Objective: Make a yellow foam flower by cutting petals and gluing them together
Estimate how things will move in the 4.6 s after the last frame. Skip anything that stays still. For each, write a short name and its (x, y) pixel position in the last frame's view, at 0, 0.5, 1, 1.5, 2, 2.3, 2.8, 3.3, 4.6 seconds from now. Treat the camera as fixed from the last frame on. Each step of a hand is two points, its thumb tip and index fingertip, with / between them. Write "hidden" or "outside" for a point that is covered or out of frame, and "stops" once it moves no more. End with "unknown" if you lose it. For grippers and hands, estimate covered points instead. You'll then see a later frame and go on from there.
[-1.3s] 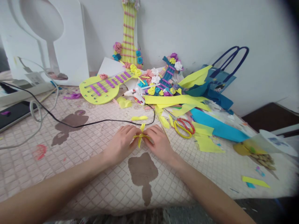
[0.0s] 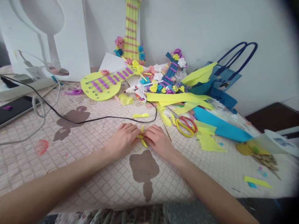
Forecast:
left hand: (140, 138)/(139, 138) (140, 138)/(140, 140) (140, 139)/(137, 143) (136, 137)/(135, 137) (135, 138)/(133, 140) (138, 137)/(136, 140) (137, 136)/(136, 138) stops
right hand: (144, 138)/(143, 139) (143, 139)/(144, 142) (142, 138)/(144, 144) (139, 135)/(140, 138) (138, 138)/(140, 140) (139, 138)/(140, 140) (140, 137)/(142, 139) (139, 138)/(140, 139) (162, 128)/(163, 127)

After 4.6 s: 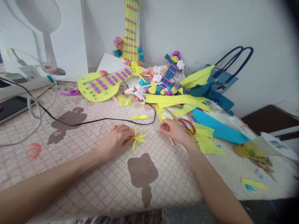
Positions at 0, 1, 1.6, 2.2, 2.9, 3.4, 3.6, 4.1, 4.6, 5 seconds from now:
thin wooden skewer: (169, 136) (171, 137) (143, 135) (131, 147) (136, 140) (137, 142) (137, 142) (137, 143) (137, 143) (139, 139)
left hand: (134, 138)/(134, 140) (134, 139)/(134, 140) (132, 140)/(132, 141) (134, 140)/(132, 141) (129, 140)/(130, 139) (128, 145)/(134, 140) (127, 145)/(135, 142) (130, 145)/(135, 143) (130, 145)/(136, 143) (130, 146)/(132, 145)
right hand: (161, 130)/(162, 129) (165, 124)/(166, 126) (146, 140)/(147, 139) (136, 150)/(137, 147) (142, 144)/(141, 144) stops

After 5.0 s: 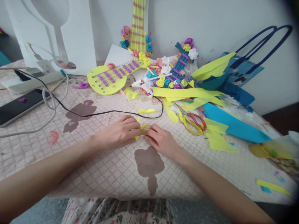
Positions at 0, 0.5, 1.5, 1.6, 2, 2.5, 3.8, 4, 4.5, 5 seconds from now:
thin wooden skewer: (145, 131) (145, 131) (157, 135) (157, 135) (156, 133) (160, 132) stops
left hand: (137, 137)/(138, 137) (137, 137)/(138, 137) (134, 132)/(136, 133) (134, 132)/(135, 133) (134, 134)/(137, 132) (135, 133)/(140, 131) (135, 132)/(135, 134) stops
right hand: (147, 137)/(145, 138) (146, 138)/(146, 139) (140, 136)/(140, 135) (140, 135)/(140, 135) (141, 134)/(141, 134) (144, 133)/(142, 134) stops

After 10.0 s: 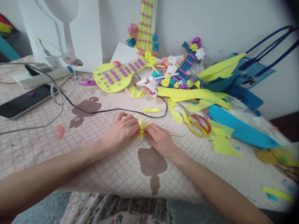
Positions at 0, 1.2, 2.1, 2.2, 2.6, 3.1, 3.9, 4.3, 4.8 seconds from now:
thin wooden skewer: (163, 134) (161, 132) (159, 131) (159, 131) (159, 133) (159, 135) (154, 134) (158, 133) (187, 132)
right hand: (146, 133)/(145, 135) (145, 135)/(143, 138) (145, 133)/(145, 135) (146, 133)/(145, 134) (146, 133)/(145, 134) (145, 132)/(145, 134) (150, 135)/(151, 136) (158, 135)/(160, 136) (179, 121)/(178, 120)

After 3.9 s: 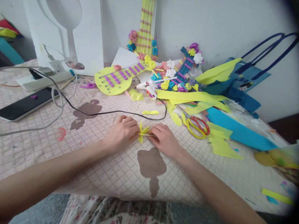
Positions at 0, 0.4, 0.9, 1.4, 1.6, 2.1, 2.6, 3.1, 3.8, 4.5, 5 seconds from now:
yellow petal flower: (142, 132) (142, 133) (140, 131) (133, 133) (130, 133) (130, 130) stops
thin wooden skewer: (153, 136) (157, 135) (185, 134) (165, 115) stops
white hot glue gun: (148, 87) (148, 87) (148, 87) (148, 87) (145, 87) (167, 101) (156, 126) (153, 129) (152, 131) (155, 131) (169, 102)
left hand: (139, 133)/(137, 135) (139, 133)/(138, 135) (138, 132)/(137, 135) (130, 134)/(129, 137) (128, 133)/(128, 136) (126, 131)/(127, 133) (126, 130)/(128, 133) (126, 130)/(128, 133) (125, 130)/(129, 134) (127, 129)/(129, 133) (128, 129)/(128, 132)
right hand: (149, 137)/(150, 138) (157, 137)/(159, 138) (178, 124)/(177, 123) (155, 97)/(158, 93) (146, 93)/(151, 93) (165, 113)/(167, 115) (158, 135)/(164, 135) (156, 138)/(161, 137) (155, 137)/(162, 139) (157, 137)/(164, 140) (166, 113)/(168, 114)

